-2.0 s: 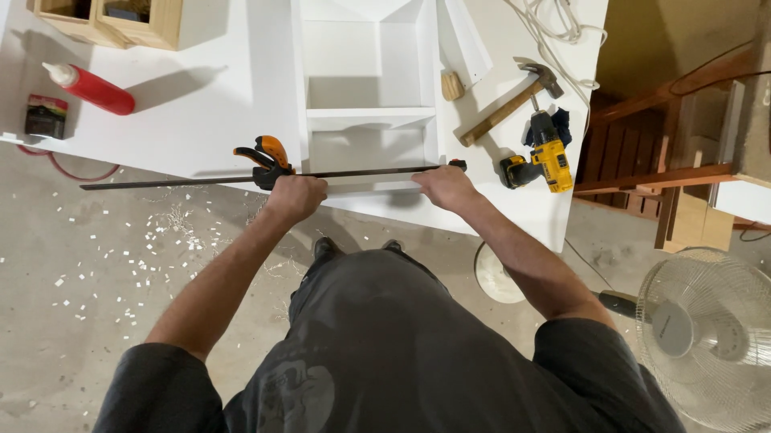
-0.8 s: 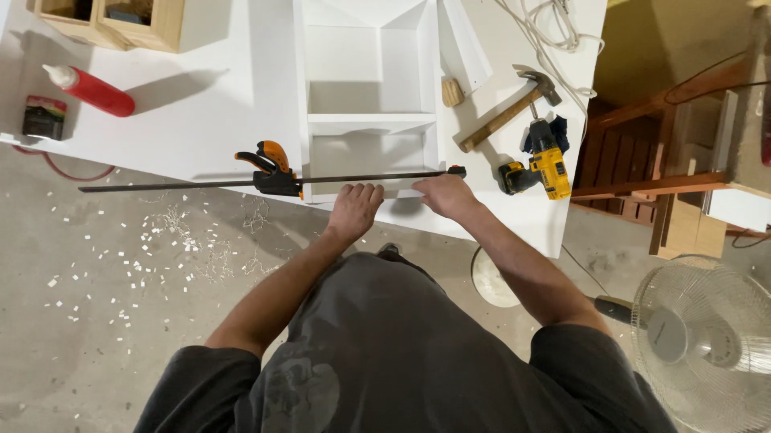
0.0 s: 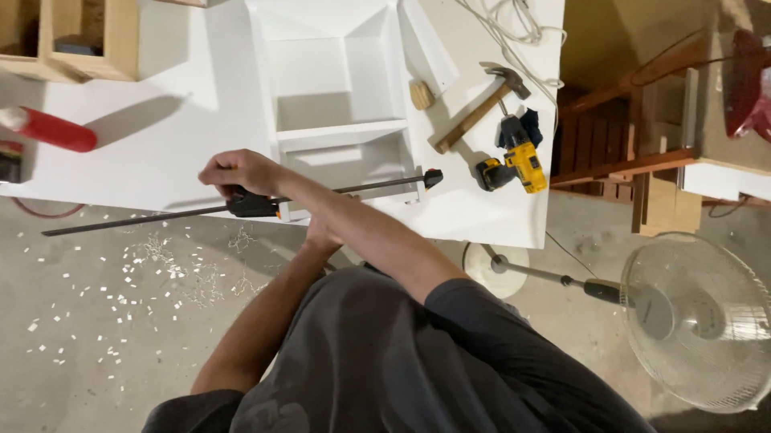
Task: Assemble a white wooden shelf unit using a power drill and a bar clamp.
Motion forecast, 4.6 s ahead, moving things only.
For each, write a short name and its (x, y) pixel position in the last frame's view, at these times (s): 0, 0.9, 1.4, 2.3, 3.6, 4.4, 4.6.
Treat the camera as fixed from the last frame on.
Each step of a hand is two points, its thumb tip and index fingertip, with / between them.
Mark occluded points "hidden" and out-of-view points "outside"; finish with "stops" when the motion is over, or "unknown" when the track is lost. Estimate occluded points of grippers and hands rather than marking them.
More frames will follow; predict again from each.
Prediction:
left hand: (366, 214)/(362, 211) (383, 218)/(377, 206) (415, 211)/(401, 200) (415, 205)/(406, 198) (285, 221)/(278, 233) stops
right hand: (200, 182)/(210, 191) (355, 185)/(352, 174) (402, 209)/(416, 206) (404, 204)/(417, 205) (180, 181)/(195, 195) (206, 165)/(206, 183) (342, 175)/(340, 177)

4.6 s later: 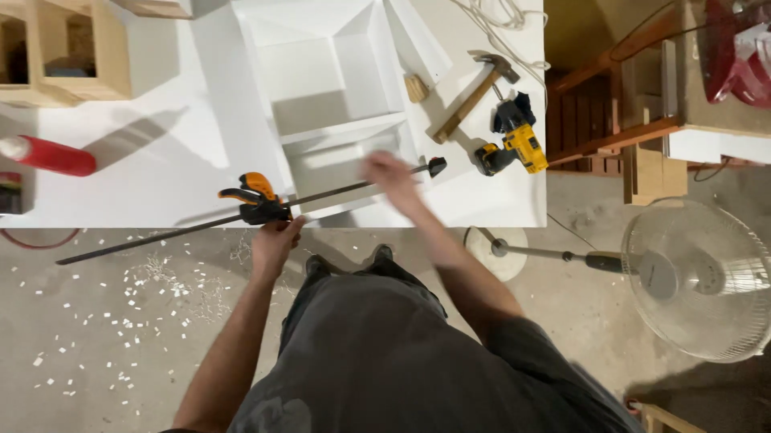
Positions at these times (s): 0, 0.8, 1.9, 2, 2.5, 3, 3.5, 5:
white wooden shelf unit: (339, 108) (338, 116) (324, 104) (325, 103) (319, 95) (320, 91) stops
black and orange bar clamp: (264, 212) (264, 212) (299, 215) (297, 217) (298, 215) stops
narrow white board with screws: (419, 35) (419, 35) (419, 35) (419, 35) (419, 35) (398, 14) outside (393, 185)
left hand: (306, 219)/(296, 229) (315, 215)/(301, 224) (339, 214)/(330, 224) (337, 214)/(330, 225) (331, 216)/(329, 226) (346, 203)/(334, 213) (348, 208)/(348, 225) (341, 239)/(341, 226)
right hand: (362, 166)/(359, 168) (426, 183)/(430, 187) (434, 146)/(438, 149) (434, 147)/(438, 149) (433, 137)/(437, 143) (421, 46)/(432, 33) outside/(438, 1) (376, 190)/(403, 185)

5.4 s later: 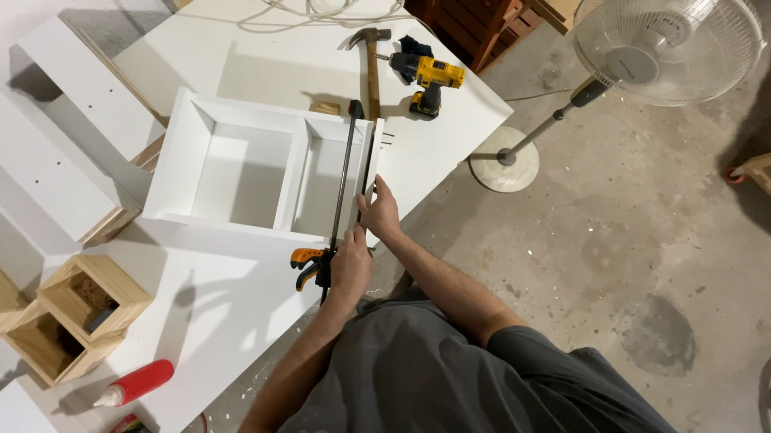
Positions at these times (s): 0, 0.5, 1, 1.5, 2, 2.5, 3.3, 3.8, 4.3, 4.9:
narrow white board with screws: (370, 180) (368, 182) (366, 192) (368, 193) (366, 194) (365, 195) (364, 195) (365, 190) stops
yellow cordless drill: (431, 75) (431, 75) (431, 75) (431, 75) (431, 75) (431, 75) (431, 75) (431, 75) (433, 71) (466, 121)
left hand: (360, 247)/(358, 231) (369, 247)/(358, 225) (367, 129)/(355, 104) (376, 128)/(364, 101) (374, 139)/(374, 119) (375, 134)/(376, 124) (381, 136)/(374, 123) stops
right hand: (359, 197)/(377, 176) (364, 185)/(375, 178) (384, 157)/(392, 128) (380, 151)/(376, 131) (379, 152)/(375, 131) (379, 149)/(375, 132) (379, 146)/(376, 128) (380, 141)/(377, 126) (422, 95)/(433, 75) (445, 142)/(457, 163)

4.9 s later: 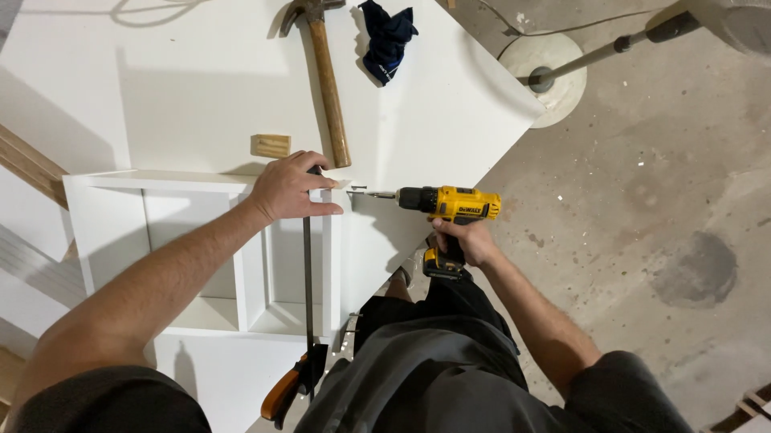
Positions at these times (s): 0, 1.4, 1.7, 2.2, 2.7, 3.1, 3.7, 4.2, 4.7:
white wooden shelf unit: (205, 253) (209, 250) (205, 250) (205, 249) (203, 250) (204, 251) (205, 250) (209, 255) (199, 276)
yellow cordless drill: (453, 207) (446, 197) (443, 195) (443, 195) (443, 195) (443, 197) (441, 196) (460, 221) (458, 297)
left hand: (342, 207)/(330, 187) (343, 207)/(330, 189) (343, 206)/(329, 188) (344, 210)/(332, 187) (344, 210)/(329, 188) (343, 211)/(329, 190) (342, 212)/(328, 189) (342, 210)/(328, 187) (335, 314)/(345, 283)
right hand: (428, 216)/(444, 249) (427, 213)/(430, 220) (426, 211)/(426, 219) (424, 206)/(435, 226) (427, 206)/(439, 222) (423, 206)/(428, 223) (420, 210)/(432, 224) (438, 233)/(451, 259) (438, 297)/(444, 322)

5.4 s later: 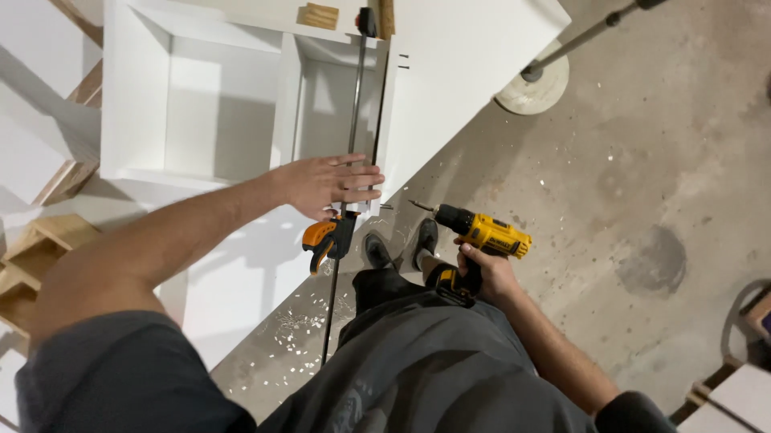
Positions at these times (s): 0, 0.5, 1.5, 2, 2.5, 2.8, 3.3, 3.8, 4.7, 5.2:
white wooden shelf unit: (241, 106) (240, 110) (250, 108) (246, 109) (240, 108) (239, 106) (240, 109) (239, 103) (229, 120) (231, 115)
yellow cordless drill: (482, 235) (475, 228) (465, 230) (465, 220) (467, 215) (468, 212) (467, 215) (467, 212) (462, 228) (475, 222)
left hand: (335, 205)/(384, 196) (355, 224)/(388, 199) (333, 212)/(386, 195) (349, 197)/(388, 195) (350, 194)/(388, 195) (357, 195)/(387, 195) (351, 194)/(388, 195) (360, 198)/(387, 194) (347, 192)/(382, 195) (343, 206)/(382, 200)
right hand: (460, 241)/(463, 267) (451, 238)/(454, 258) (445, 240)/(452, 254) (451, 231)/(453, 241) (453, 228)/(454, 234) (454, 226)/(454, 235) (454, 228)/(455, 233) (453, 228)/(453, 232) (437, 240)/(444, 259) (451, 230)/(449, 244)

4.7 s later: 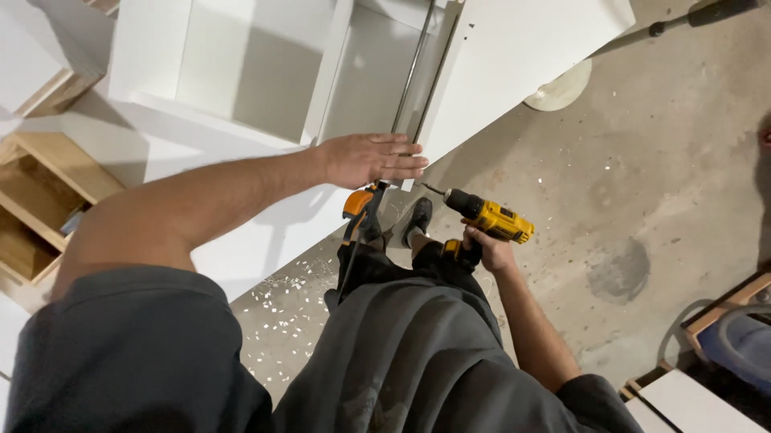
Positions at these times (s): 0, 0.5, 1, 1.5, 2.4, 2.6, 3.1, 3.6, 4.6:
white wooden shelf unit: (277, 60) (281, 55) (306, 39) (312, 27) (314, 30) (312, 31) (312, 34) (302, 43) (293, 41)
yellow cordless drill: (489, 219) (506, 215) (544, 105) (537, 79) (537, 79) (539, 77) (535, 80) (553, 67) (549, 67)
left hand: (383, 163)/(424, 173) (376, 178)/(426, 179) (374, 169)/(428, 171) (374, 174)/(421, 169) (390, 172)/(426, 168) (390, 173)/(425, 169) (391, 170)/(431, 166) (385, 175)/(424, 169) (384, 168)/(429, 138)
right hand: (461, 227)/(464, 247) (480, 220)/(475, 233) (524, 105)/(514, 125) (516, 87)/(517, 98) (518, 87)/(519, 98) (520, 84)/(516, 94) (519, 88)/(512, 98) (532, 77)/(533, 88) (534, 81)/(517, 83)

